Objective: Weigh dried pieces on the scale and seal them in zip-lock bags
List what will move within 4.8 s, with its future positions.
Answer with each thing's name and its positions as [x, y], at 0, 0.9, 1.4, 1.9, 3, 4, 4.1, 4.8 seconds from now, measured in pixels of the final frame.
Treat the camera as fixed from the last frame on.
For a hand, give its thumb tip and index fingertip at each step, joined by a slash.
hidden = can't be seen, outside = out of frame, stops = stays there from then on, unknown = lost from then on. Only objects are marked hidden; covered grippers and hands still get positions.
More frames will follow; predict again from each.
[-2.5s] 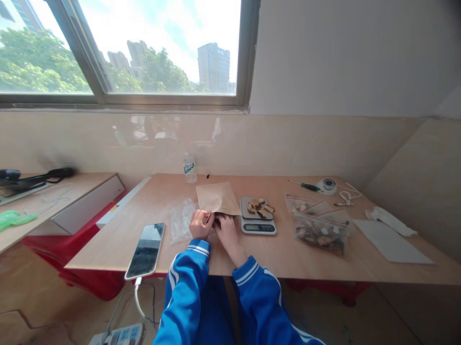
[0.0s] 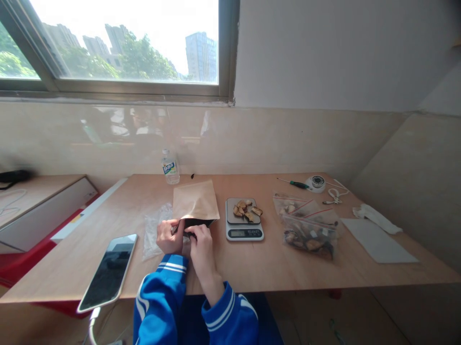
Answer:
dark dried peel piece: hidden hidden hidden hidden [253, 225] [254, 215] stops
left hand: [181, 220]/[179, 225] [184, 219]/[181, 223] [183, 221]/[182, 226] [183, 222]/[183, 227] [186, 221]/[184, 226] [189, 220]/[187, 225] stops
right hand: [194, 237]/[183, 233] [202, 257]/[189, 250] unknown

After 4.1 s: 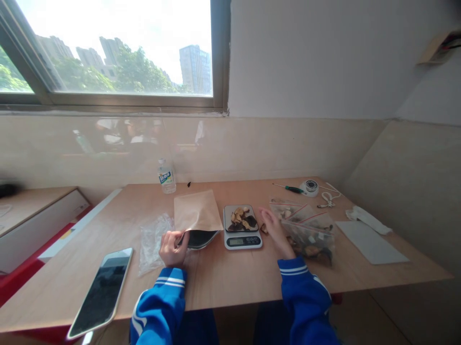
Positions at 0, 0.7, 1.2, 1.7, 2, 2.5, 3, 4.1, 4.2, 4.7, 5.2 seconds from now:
dark dried peel piece: [251, 222] [251, 222] [251, 222] [251, 222] [251, 222] [259, 221] [274, 241] hidden hidden hidden hidden
curled dried peel piece: [264, 229] [264, 229] [273, 237] [276, 238] [279, 236] hidden hidden [247, 219] [248, 217] stops
left hand: [187, 231]/[184, 236] [188, 231]/[185, 236] [189, 226]/[187, 222] stops
right hand: [263, 211]/[258, 210] [269, 238]/[266, 224] [273, 236]/[271, 234] [273, 237]/[271, 234] [256, 234]/[252, 226] [264, 222]/[262, 219] [272, 241]/[268, 236] [242, 225]/[243, 225] [246, 227]/[245, 227] [269, 242]/[265, 243] [271, 241]/[268, 226]

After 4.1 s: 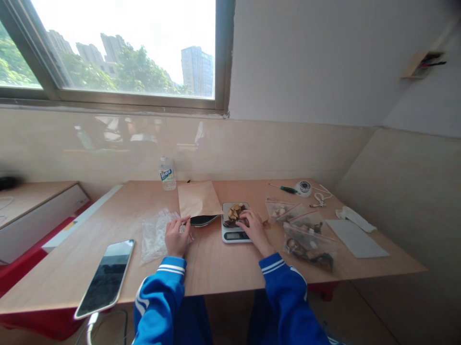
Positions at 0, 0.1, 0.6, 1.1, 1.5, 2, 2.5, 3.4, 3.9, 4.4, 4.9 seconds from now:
clear zip-lock bag: hidden hidden hidden hidden hidden [169, 229] [209, 226] [208, 241] [203, 259] [221, 251] [222, 256]
curled dried peel piece: [243, 216] [244, 213] [245, 211] [245, 211] [245, 211] [245, 211] [245, 211] [245, 211] [255, 211] [266, 211] [218, 244]
left hand: [189, 221]/[189, 217] [189, 220]/[189, 217] [189, 220]/[189, 216] [188, 221]/[188, 217] [187, 221]/[189, 215] [175, 232]/[175, 229] [222, 257]/[224, 244] [190, 259]/[186, 272] [194, 255]/[192, 272] [216, 247]/[214, 261] [219, 255]/[219, 266]
right hand: [239, 219]/[240, 220] [242, 222]/[241, 221] [263, 236]/[259, 238] [265, 236]/[263, 222] [266, 236]/[263, 226] [269, 237]/[264, 230] [225, 238]/[218, 239] [228, 237]/[226, 245] unknown

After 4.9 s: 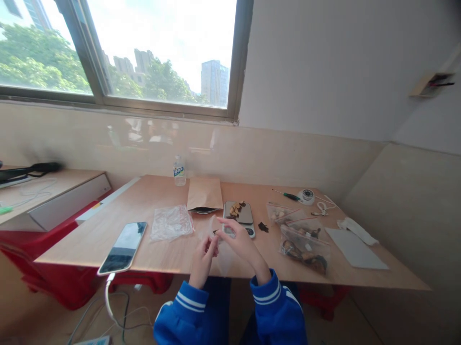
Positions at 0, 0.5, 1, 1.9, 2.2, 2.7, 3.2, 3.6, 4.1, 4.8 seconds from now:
clear zip-lock bag: [220, 241] [216, 247] [211, 254] [220, 247] [224, 247] [217, 241] [222, 239] [220, 239] [217, 239] [219, 242]
bunch of dried peel pieces: [236, 210] [234, 215] [238, 213] [218, 225] [221, 235] [218, 232] [220, 234] [218, 234] stops
left hand: [218, 239]/[217, 250] [211, 238]/[209, 251] [208, 243]/[205, 255] [213, 240]/[215, 249] [219, 238]/[221, 246] [214, 236]/[217, 242] [215, 230]/[217, 237] [213, 232]/[215, 239] [209, 232]/[212, 240] [211, 236]/[213, 244]
right hand: [223, 231]/[219, 220] [230, 210]/[234, 201] [241, 206]/[242, 205] [212, 223]/[216, 229] [220, 222]/[215, 224] [229, 211]/[218, 210] [234, 223]/[229, 215] [231, 214]/[231, 207] [225, 300]/[218, 297] [225, 305]/[216, 305]

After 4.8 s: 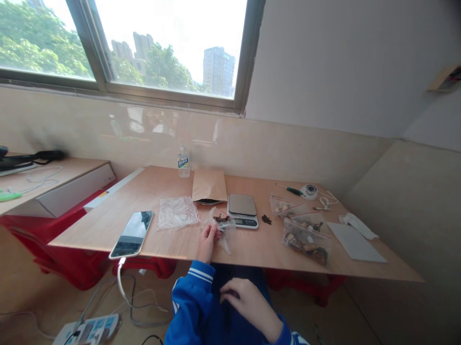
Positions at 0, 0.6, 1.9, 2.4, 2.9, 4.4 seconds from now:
clear zip-lock bag: [223, 230] [221, 231] [235, 239] [229, 239] [232, 243] [228, 244]
bunch of dried peel pieces: [220, 223] [219, 225] [234, 237] [229, 240] [230, 245] [226, 245]
left hand: [216, 224]/[218, 231] [213, 228]/[215, 232] [219, 228]/[215, 221] [215, 224]/[215, 225] [212, 225]/[213, 227] [207, 228]/[205, 229]
right hand: [229, 286]/[221, 286] [232, 225]/[236, 213] [252, 227]/[251, 222] [237, 227]/[234, 225] [247, 230]/[244, 228] [250, 232]/[248, 231]

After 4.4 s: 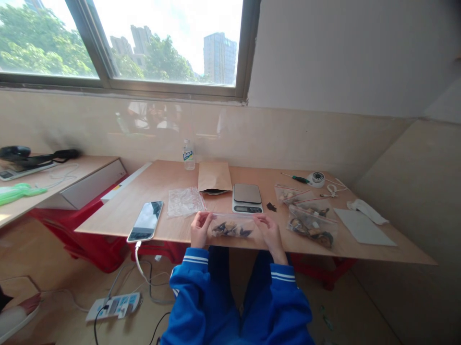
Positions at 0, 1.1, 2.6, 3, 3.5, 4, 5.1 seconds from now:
clear zip-lock bag: [233, 229] [235, 229] [238, 222] [234, 226] [240, 235] [239, 237] [236, 230]
bunch of dried peel pieces: [232, 230] [233, 230] [238, 227] [234, 231] [240, 238] [239, 242] [236, 233]
left hand: [213, 215]/[211, 216] [219, 217]/[217, 217] [236, 220]/[237, 218] [232, 216]/[232, 216] [238, 223]/[237, 223] [237, 225]/[237, 224] [234, 220]/[233, 220]
right hand: [255, 218]/[253, 217] [251, 218]/[250, 218] [243, 216]/[237, 219] [236, 220]/[234, 215] [241, 224]/[236, 222] [252, 227]/[246, 231] [240, 221]/[237, 217]

